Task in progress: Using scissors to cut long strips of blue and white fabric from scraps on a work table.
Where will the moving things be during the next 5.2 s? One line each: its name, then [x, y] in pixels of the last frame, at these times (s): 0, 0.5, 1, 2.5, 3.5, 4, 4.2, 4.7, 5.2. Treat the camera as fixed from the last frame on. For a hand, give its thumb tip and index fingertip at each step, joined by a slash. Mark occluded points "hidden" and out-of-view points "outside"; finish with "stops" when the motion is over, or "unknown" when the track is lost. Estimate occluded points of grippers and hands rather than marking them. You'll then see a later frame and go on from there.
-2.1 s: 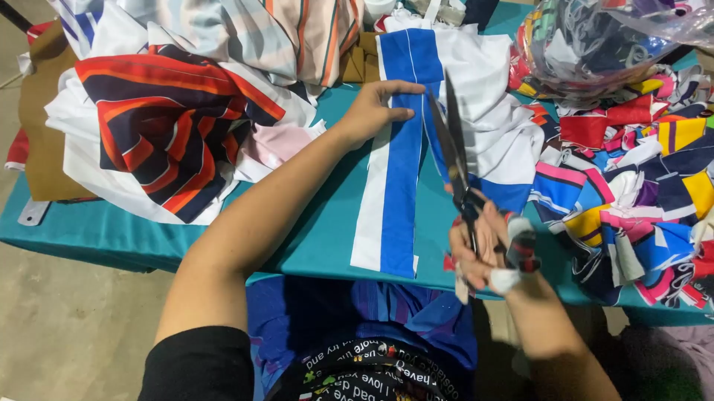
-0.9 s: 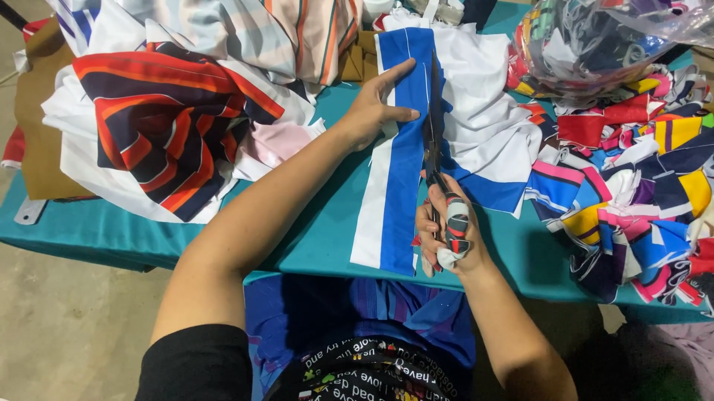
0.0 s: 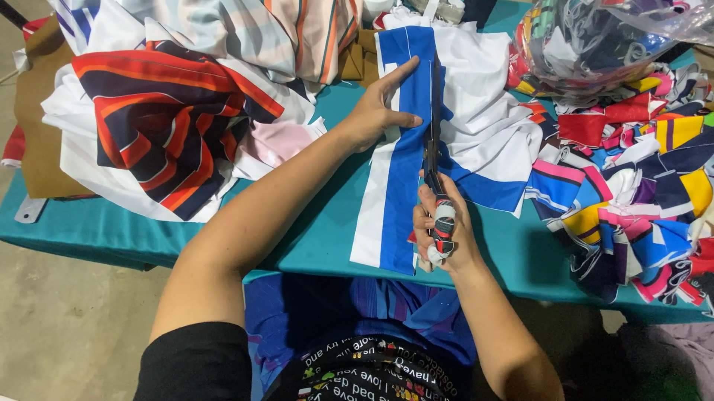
large black scissors with cloth-wrapped handles: [432, 167] [433, 166] [433, 164] [496, 203] [484, 77] [509, 77] [508, 74] [481, 81] [497, 76]
left hand: [420, 122]/[417, 58] [420, 124]/[417, 60] [422, 126]/[419, 61] [380, 91]/[406, 81] [405, 117]/[427, 106] [412, 122]/[428, 129] [403, 121]/[431, 127] [389, 103]/[416, 110] [399, 117]/[429, 127]
right hand: [425, 189]/[416, 174] [423, 189]/[417, 174] [421, 186]/[418, 172] [471, 245]/[493, 207] [458, 121]/[494, 84] [478, 125]/[519, 80] [464, 125]/[524, 74] [462, 138]/[494, 81] [470, 128]/[534, 75]

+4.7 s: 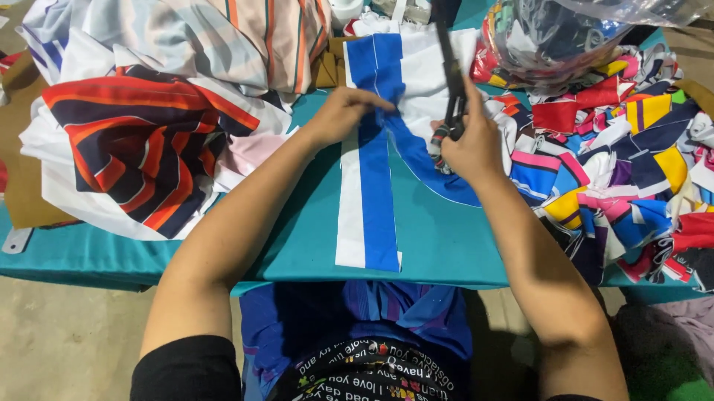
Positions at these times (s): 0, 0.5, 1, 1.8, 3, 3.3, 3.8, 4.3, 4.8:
large black scissors with cloth-wrapped handles: [453, 76] [466, 70] [463, 75] [440, 109] [421, 200] [420, 200] [420, 195] [421, 196] [414, 181]
left hand: [366, 104]/[393, 109] [376, 118]/[406, 125] [385, 129]/[418, 130] [397, 106]/[411, 94] [376, 88]/[372, 48] [376, 87]/[371, 47] [378, 99]/[392, 84] [378, 98]/[382, 56] [381, 113]/[390, 60]
right hand: [441, 133]/[465, 74] [446, 122]/[500, 65] [435, 124]/[487, 75] [469, 112]/[428, 179] [458, 233]/[407, 208] [455, 242]/[408, 205] [444, 221]/[405, 210] [448, 234]/[408, 205] [432, 218]/[401, 189]

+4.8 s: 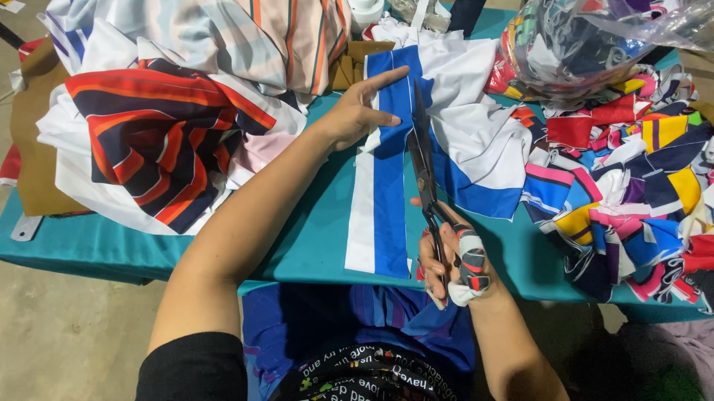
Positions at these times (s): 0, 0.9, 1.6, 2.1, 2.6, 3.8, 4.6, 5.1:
large black scissors with cloth-wrapped handles: [427, 192] [425, 178] [425, 179] [425, 179] [421, 182] [424, 174] stops
left hand: [396, 121]/[408, 70] [409, 137]/[416, 71] [410, 139]/[417, 72] [410, 141]/[418, 72] [404, 106]/[411, 70] [414, 128]/[409, 64] stops
right hand: [444, 230]/[413, 199] [444, 216]/[412, 187] [416, 209]/[409, 190] [412, 208]/[409, 189] [414, 217]/[406, 194] [411, 205]/[407, 186] stops

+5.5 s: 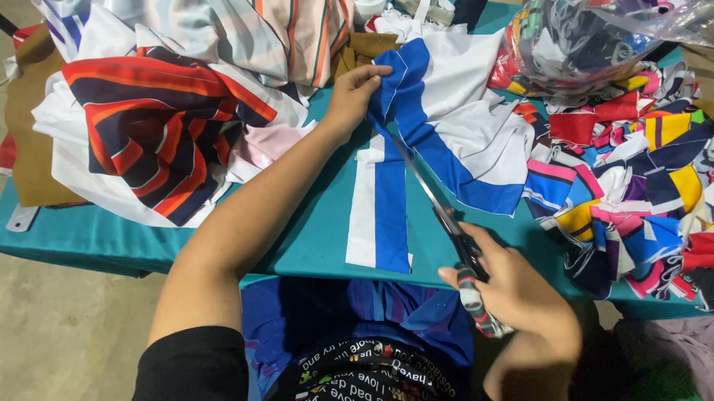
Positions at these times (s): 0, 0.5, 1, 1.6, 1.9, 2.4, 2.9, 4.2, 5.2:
large black scissors with cloth-wrapped handles: [448, 221] [483, 192] [464, 59] [489, 61] [480, 67] [479, 72] [482, 74] [463, 71] [474, 73]
large blue and white fabric piece: [444, 117] [437, 120] [433, 120] [442, 123] [449, 118] [441, 124] [446, 126] [432, 121] [429, 121]
left hand: [375, 75]/[392, 71] [398, 111]/[410, 106] [394, 128]/[412, 102] [404, 129]/[411, 103] [444, 117]/[439, 106] [375, 8]/[368, 19] [351, 9]/[346, 23] [397, 129]/[389, 117] [397, 100]/[386, 98]
right hand: [442, 269]/[455, 226] [479, 251]/[500, 194] [442, 116]/[474, 63] [475, 125]/[504, 64] [464, 123]/[490, 74] [451, 119]/[487, 74] [454, 119]/[487, 77] [449, 127]/[476, 71] [446, 121]/[477, 77]

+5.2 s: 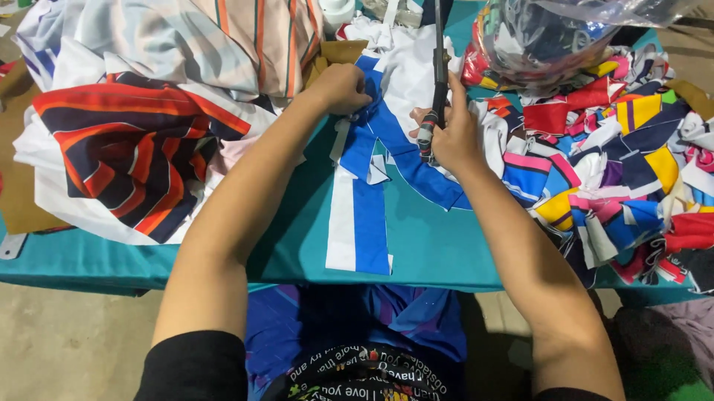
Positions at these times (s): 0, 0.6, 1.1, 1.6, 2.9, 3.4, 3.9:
large black scissors with cloth-wrapped handles: [441, 67] [448, 68] [440, 71] [418, 76] [400, 91] [403, 87] [403, 98]
large blue and white fabric piece: [404, 118] [400, 118] [393, 119] [385, 120] [394, 122] [390, 121] [392, 113]
left hand: [372, 100]/[362, 99] [355, 114]/[319, 112] [350, 129]/[364, 120] [343, 117]/[357, 108] [359, 129]/[376, 122] [361, 145]/[374, 124] [349, 119]/[373, 108]
right hand: [417, 117]/[444, 71] [419, 111]/[454, 71] [417, 116]/[447, 72] [412, 135]/[425, 79] [385, 133]/[427, 83] [386, 135]/[415, 89] [394, 130]/[394, 105]

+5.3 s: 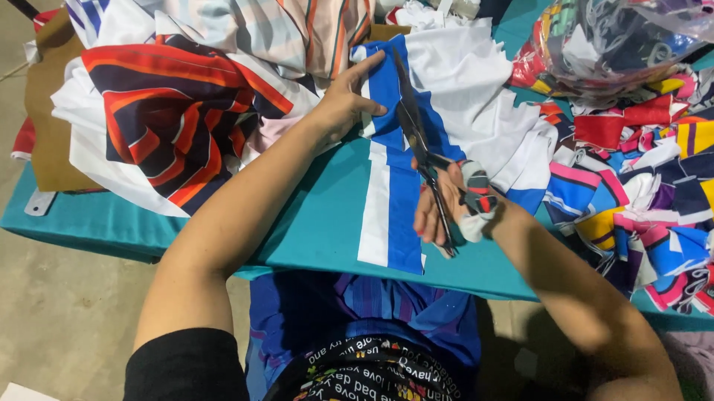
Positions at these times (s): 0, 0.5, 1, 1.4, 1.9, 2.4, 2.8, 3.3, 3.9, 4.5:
right hand: [456, 169]/[410, 167] [430, 169]/[398, 160] [418, 153]/[398, 162] [419, 173]/[400, 165] [419, 166]/[400, 162] [413, 169]/[400, 165] [411, 170]/[398, 163] [411, 169]/[397, 161] [420, 156]/[397, 163] [408, 172]/[398, 161]

